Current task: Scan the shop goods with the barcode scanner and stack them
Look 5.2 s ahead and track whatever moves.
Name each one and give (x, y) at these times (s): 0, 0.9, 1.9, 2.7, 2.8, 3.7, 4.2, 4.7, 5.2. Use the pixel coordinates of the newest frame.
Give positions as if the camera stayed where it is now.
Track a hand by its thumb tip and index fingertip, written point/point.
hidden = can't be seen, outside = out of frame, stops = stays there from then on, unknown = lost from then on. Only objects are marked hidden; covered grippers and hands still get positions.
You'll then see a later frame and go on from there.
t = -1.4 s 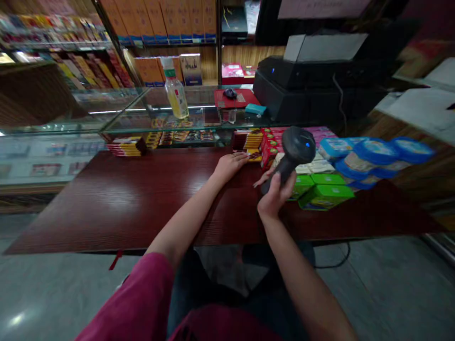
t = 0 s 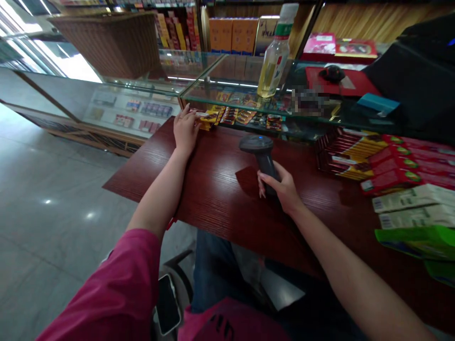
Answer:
black handheld barcode scanner: (262, 157) (247, 165) (454, 175) (394, 171) (354, 170) (266, 166) (264, 166) (288, 167) outside
flat yellow and brown snack box: (203, 111) (237, 136) (438, 180) hidden hidden hidden hidden hidden hidden
flat yellow and brown snack box: hidden (200, 112) (200, 112) (200, 112) (200, 112) (221, 116) (244, 139) (248, 136) (356, 160)
left hand: (199, 125)/(203, 115) (228, 131)/(229, 130) (342, 166)/(350, 166) (212, 128)/(217, 106) (192, 126)/(193, 105) (208, 121)/(214, 115) (234, 136)/(237, 135) (237, 136)/(240, 133) (336, 163)/(350, 161)
right hand: (256, 173)/(261, 171) (246, 190)/(247, 168) (412, 184)/(405, 174) (375, 187)/(364, 189) (344, 187)/(335, 191) (262, 185)/(263, 180) (259, 190)/(262, 172) (279, 193)/(283, 177) (453, 250)/outside

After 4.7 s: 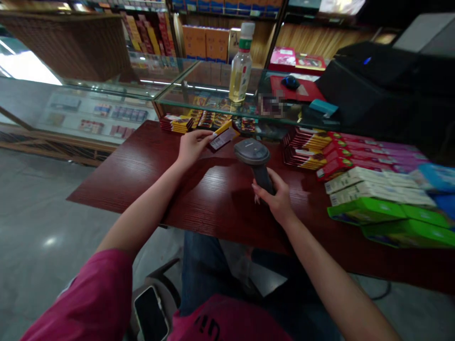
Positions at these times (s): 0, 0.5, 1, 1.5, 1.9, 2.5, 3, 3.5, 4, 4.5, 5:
black handheld barcode scanner: (257, 162) (412, 200) (407, 185) (263, 141) (255, 142) (228, 148) (224, 151) (327, 130) (447, 165) (307, 158) (247, 157)
flat yellow and brown snack box: (222, 136) (310, 153) (315, 152) hidden hidden hidden hidden hidden hidden hidden hidden
flat yellow and brown snack box: (177, 117) (177, 117) (177, 117) (177, 117) (178, 119) (206, 134) (205, 128) (258, 133) (311, 149) hidden hidden
left hand: (212, 137)/(215, 134) (296, 156)/(306, 154) (297, 158)/(313, 146) (176, 134)/(175, 112) (175, 134)/(180, 118) (198, 129)/(199, 128) (195, 128)/(197, 125) (247, 137)/(251, 133) (308, 158)/(315, 155) (212, 139)/(222, 122) (177, 133)/(182, 123)
right hand: (251, 185)/(254, 171) (369, 212)/(373, 209) (374, 203)/(369, 192) (256, 152)/(258, 143) (246, 154)/(248, 153) (232, 167)/(229, 161) (228, 168)/(226, 160) (321, 143)/(311, 151) outside/(411, 183) (315, 167)/(301, 175) (252, 170)/(251, 173)

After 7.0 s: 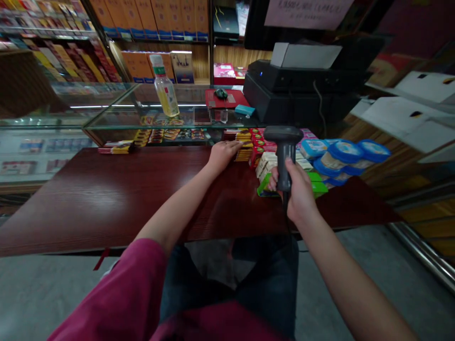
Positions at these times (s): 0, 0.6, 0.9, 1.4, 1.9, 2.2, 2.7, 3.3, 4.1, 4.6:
black handheld barcode scanner: (285, 150) (267, 150) (212, 158) (187, 159) (174, 170) (173, 170) (189, 153) (279, 150) (180, 162) (172, 164)
flat yellow and brown snack box: (117, 145) (117, 145) (117, 145) (129, 146) (164, 154) (162, 155) (162, 152) (240, 142) hidden hidden
flat yellow and brown snack box: hidden hidden hidden hidden (116, 146) (116, 146) (116, 146) (116, 146) (116, 146) (132, 144)
left hand: (235, 150)/(244, 145) (233, 153)/(244, 146) (161, 154)/(168, 137) (128, 151)/(133, 148) (162, 152)/(163, 153) (160, 152)/(162, 152) (160, 151)/(162, 149) (238, 149)/(244, 145) (118, 155)/(116, 138) (131, 148)/(134, 144)
right hand: (284, 156)/(283, 168) (267, 157)/(264, 167) (219, 160)/(218, 173) (188, 167)/(192, 171) (179, 186)/(180, 173) (178, 186)/(178, 173) (188, 171)/(195, 162) (279, 154)/(275, 164) (181, 170)/(189, 174) (173, 174)/(179, 174)

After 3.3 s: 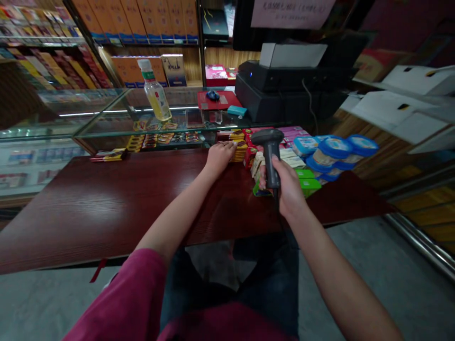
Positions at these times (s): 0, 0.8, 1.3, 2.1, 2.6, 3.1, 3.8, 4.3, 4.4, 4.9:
black handheld barcode scanner: (270, 150) (173, 166) (165, 169) (158, 175) (191, 160) (273, 150) (197, 166) (169, 166) (170, 166) (166, 168)
flat yellow and brown snack box: (109, 153) (109, 153) (124, 150) (148, 163) (155, 155) (234, 142) hidden hidden hidden hidden
flat yellow and brown snack box: hidden hidden hidden (106, 158) (106, 158) (106, 158) (106, 158) (128, 159) (141, 158) (148, 153)
left hand: (232, 150)/(237, 146) (110, 162)/(108, 145) (124, 154)/(126, 151) (144, 156)/(147, 157) (150, 152)/(153, 149) (231, 149)/(240, 145) (132, 159)/(134, 141) (132, 163)/(133, 157) (139, 164)/(142, 158) (134, 151)/(140, 155)
right hand: (270, 153)/(267, 164) (174, 175)/(183, 178) (166, 179)/(173, 178) (163, 189)/(166, 180) (190, 175)/(198, 166) (269, 157)/(270, 163) (198, 173)/(201, 179) (172, 174)/(177, 179) (172, 173)/(178, 179) (166, 182)/(171, 179)

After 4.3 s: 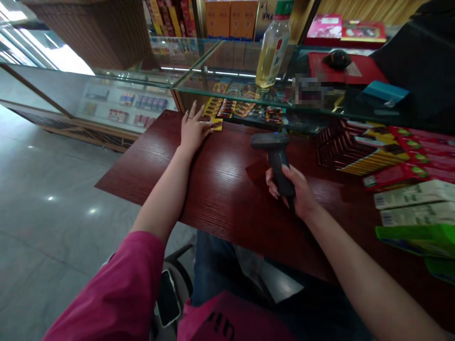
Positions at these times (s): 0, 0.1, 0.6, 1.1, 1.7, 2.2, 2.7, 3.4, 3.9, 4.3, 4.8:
black handheld barcode scanner: (275, 153) (277, 153) (273, 156) (265, 157) (328, 148) outside outside outside outside (338, 192) (332, 187)
flat yellow and brown snack box: (210, 124) (221, 127) (235, 124) (242, 133) (267, 142) (366, 136) (371, 132) (367, 129) stops
bright green box: (419, 239) (419, 239) (419, 239) (419, 239) (419, 239) (419, 239) (419, 239) (424, 230) (355, 192) (258, 138) (246, 133)
left hand: (212, 129)/(214, 124) (218, 133)/(222, 127) (225, 118)/(227, 124) (234, 126)/(234, 135) (267, 140)/(266, 138) (366, 149)/(380, 145) (373, 160)/(403, 142) (382, 228)/(380, 215) (333, 184)/(333, 181) (248, 136)/(251, 141) (232, 131)/(236, 135)
right hand: (281, 166)/(274, 172) (282, 165)/(275, 172) (273, 175)/(269, 169) (268, 178)/(263, 173) (322, 168)/(313, 171) outside outside outside outside (332, 219)/(327, 205) (325, 212)/(324, 208)

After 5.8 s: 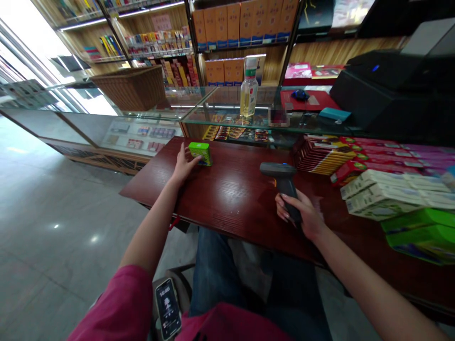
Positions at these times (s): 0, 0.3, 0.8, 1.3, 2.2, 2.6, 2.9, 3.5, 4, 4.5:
black handheld barcode scanner: (283, 180) (284, 180) (280, 179) (339, 195) outside outside (321, 182) (282, 164) stops
bright green box: (200, 153) (198, 146) (191, 129) stops
bright green box: (427, 242) (427, 242) (427, 242) (427, 242) (446, 267) (307, 183) (252, 160) (237, 148) (236, 149) (231, 148)
left hand: (203, 159)/(190, 144) (210, 153)/(188, 138) (203, 136)/(187, 129) unknown
right hand: (280, 194)/(285, 199) (280, 193)/(284, 199) (278, 192)/(280, 198) (340, 212)/(328, 210) outside outside/(451, 292) (321, 192)/(314, 191) (287, 163)/(276, 173) stops

